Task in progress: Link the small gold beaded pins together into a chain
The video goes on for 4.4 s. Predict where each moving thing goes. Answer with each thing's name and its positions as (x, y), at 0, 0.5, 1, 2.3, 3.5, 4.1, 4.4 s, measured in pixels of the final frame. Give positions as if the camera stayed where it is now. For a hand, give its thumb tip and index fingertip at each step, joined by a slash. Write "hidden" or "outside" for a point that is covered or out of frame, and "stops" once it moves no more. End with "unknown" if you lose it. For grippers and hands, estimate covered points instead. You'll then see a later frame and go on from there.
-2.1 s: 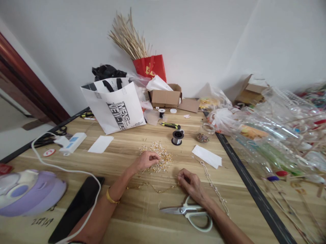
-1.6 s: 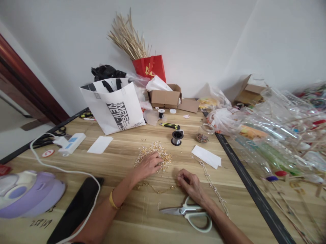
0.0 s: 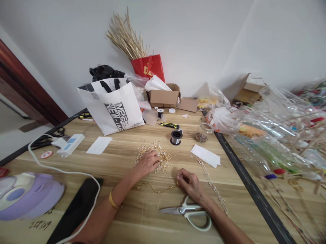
left hand: (159, 162)/(160, 165) (157, 165)/(158, 168) (162, 167)/(161, 169) (164, 169)/(164, 171) stops

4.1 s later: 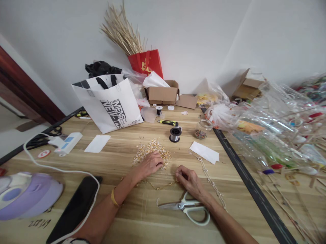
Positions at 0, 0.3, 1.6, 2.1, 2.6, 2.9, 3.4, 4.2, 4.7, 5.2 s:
small gold beaded pin: hidden hidden (169, 166) (173, 171) (173, 171) stops
left hand: (164, 165)/(163, 167) (164, 165)/(162, 168) (167, 166)/(168, 167) (172, 171)/(173, 173) (172, 172)/(173, 173) (172, 173)/(173, 173) (173, 173)/(174, 174) stops

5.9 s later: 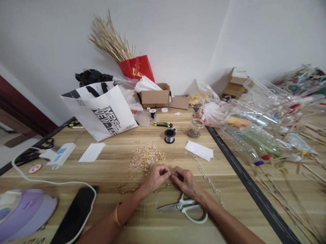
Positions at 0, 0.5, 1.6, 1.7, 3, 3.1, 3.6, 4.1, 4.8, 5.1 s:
left hand: (171, 173)/(171, 177) (170, 173)/(170, 176) (167, 173)/(168, 175) (165, 168)/(165, 171) (152, 160)/(154, 163) (152, 160)/(154, 163) (151, 162)/(152, 165) (151, 162)/(152, 165) (154, 164)/(153, 167) (155, 164)/(153, 167)

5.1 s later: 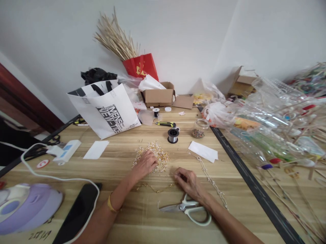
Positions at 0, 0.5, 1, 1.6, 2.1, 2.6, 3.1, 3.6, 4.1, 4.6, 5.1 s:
small gold beaded pin: hidden hidden hidden hidden hidden hidden hidden (159, 161) (170, 169) (172, 173) (172, 174)
left hand: (158, 163)/(156, 167) (157, 161)/(156, 166) (157, 165)/(156, 168) (158, 164)/(156, 168) (158, 164)/(156, 168) (159, 164)/(156, 168) (158, 163)/(157, 166) (158, 160)/(158, 163) (170, 170)/(170, 171) (172, 175)/(172, 175) (172, 175)/(172, 175)

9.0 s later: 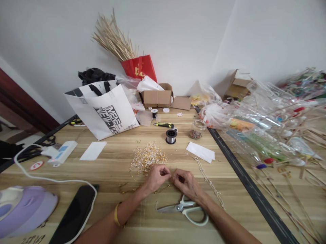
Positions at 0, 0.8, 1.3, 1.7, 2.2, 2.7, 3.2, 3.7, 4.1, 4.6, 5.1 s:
gold beaded chain: (156, 192) (157, 192) (157, 192) (156, 192) (156, 192) (156, 192) (156, 192) (128, 191) (128, 191) (128, 191) (156, 192)
left hand: (171, 177)/(170, 177) (172, 177)/(173, 178) (171, 175)/(172, 179) (171, 173)/(171, 178) (171, 173)/(171, 177) (172, 173)/(171, 177) (171, 173)/(171, 177) (174, 193)/(173, 198) (173, 194)/(169, 198) (174, 191)/(174, 195) (170, 177)/(169, 176)

